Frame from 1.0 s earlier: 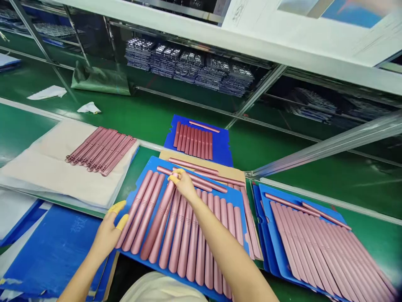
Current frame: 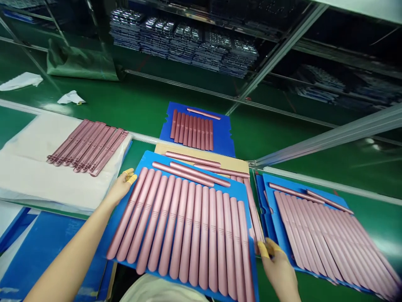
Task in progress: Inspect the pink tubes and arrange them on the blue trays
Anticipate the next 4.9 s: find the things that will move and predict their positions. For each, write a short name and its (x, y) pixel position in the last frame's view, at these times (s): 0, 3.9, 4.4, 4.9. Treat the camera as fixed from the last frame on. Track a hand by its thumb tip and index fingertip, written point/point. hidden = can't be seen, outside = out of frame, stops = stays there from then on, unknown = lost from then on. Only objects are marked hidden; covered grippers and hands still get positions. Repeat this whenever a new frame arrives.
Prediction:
blue tray of pink tubes: (183, 225) (371, 264) (345, 238) (367, 250)
left hand: (136, 174)/(133, 169) (309, 214)/(288, 196) (296, 212)/(277, 197) (213, 227)/(203, 208)

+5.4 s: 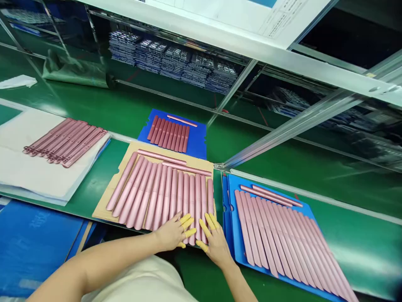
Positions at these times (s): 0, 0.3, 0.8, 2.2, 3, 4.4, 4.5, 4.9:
cardboard tray of pink tubes: (162, 193) (162, 193) (162, 193) (162, 193) (162, 193) (169, 194) stops
left hand: (187, 250)/(197, 231) (185, 245)/(195, 225) (165, 239)/(173, 217) (130, 194)/(130, 177) (119, 184)/(114, 174) (119, 167)/(115, 161) (116, 166)/(113, 161) (109, 162)/(107, 155)
right hand: (197, 240)/(200, 221) (197, 236)/(199, 216) (184, 244)/(186, 219) (206, 218)/(213, 206) (172, 231)/(173, 214) (222, 208)/(222, 204) (222, 208)/(223, 204) (231, 204)/(233, 198)

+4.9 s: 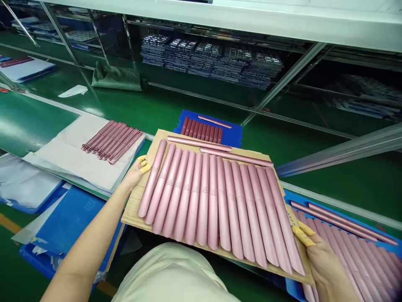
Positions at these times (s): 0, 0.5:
left hand: (152, 165)/(148, 158) (145, 162)/(142, 150)
right hand: (289, 226)/(290, 219) (313, 225)/(310, 210)

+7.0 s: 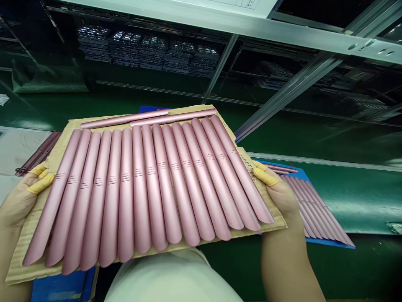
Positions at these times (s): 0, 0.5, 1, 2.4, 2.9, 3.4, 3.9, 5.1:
pink tube: (140, 183) (140, 183) (140, 183) (139, 208) (149, 224) (153, 222) (161, 228) (224, 209)
right hand: (251, 167)/(243, 156) (209, 186)/(207, 182) (209, 188)/(208, 184) (164, 219)/(157, 190) (177, 238)/(163, 218) (179, 239)/(166, 217) (181, 253)/(170, 220) (222, 244)/(229, 204)

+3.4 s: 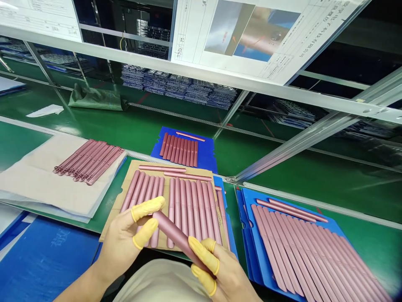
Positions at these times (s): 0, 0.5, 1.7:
pink tube: (180, 240) (186, 247) (237, 240)
left hand: (153, 221)/(159, 203) (156, 216)/(163, 204) (230, 193)/(219, 180)
right hand: (198, 266)/(190, 238) (202, 280)/(196, 242) (245, 281)/(253, 238)

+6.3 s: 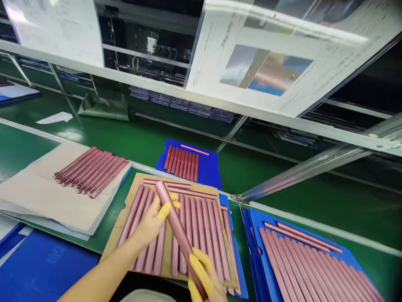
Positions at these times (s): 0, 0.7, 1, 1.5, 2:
pink tube: (179, 233) (170, 229) (169, 228) stops
left hand: (165, 204)/(165, 188) (122, 211)/(119, 202) (124, 210)/(121, 202) (126, 204)/(124, 198) (131, 200)/(130, 199)

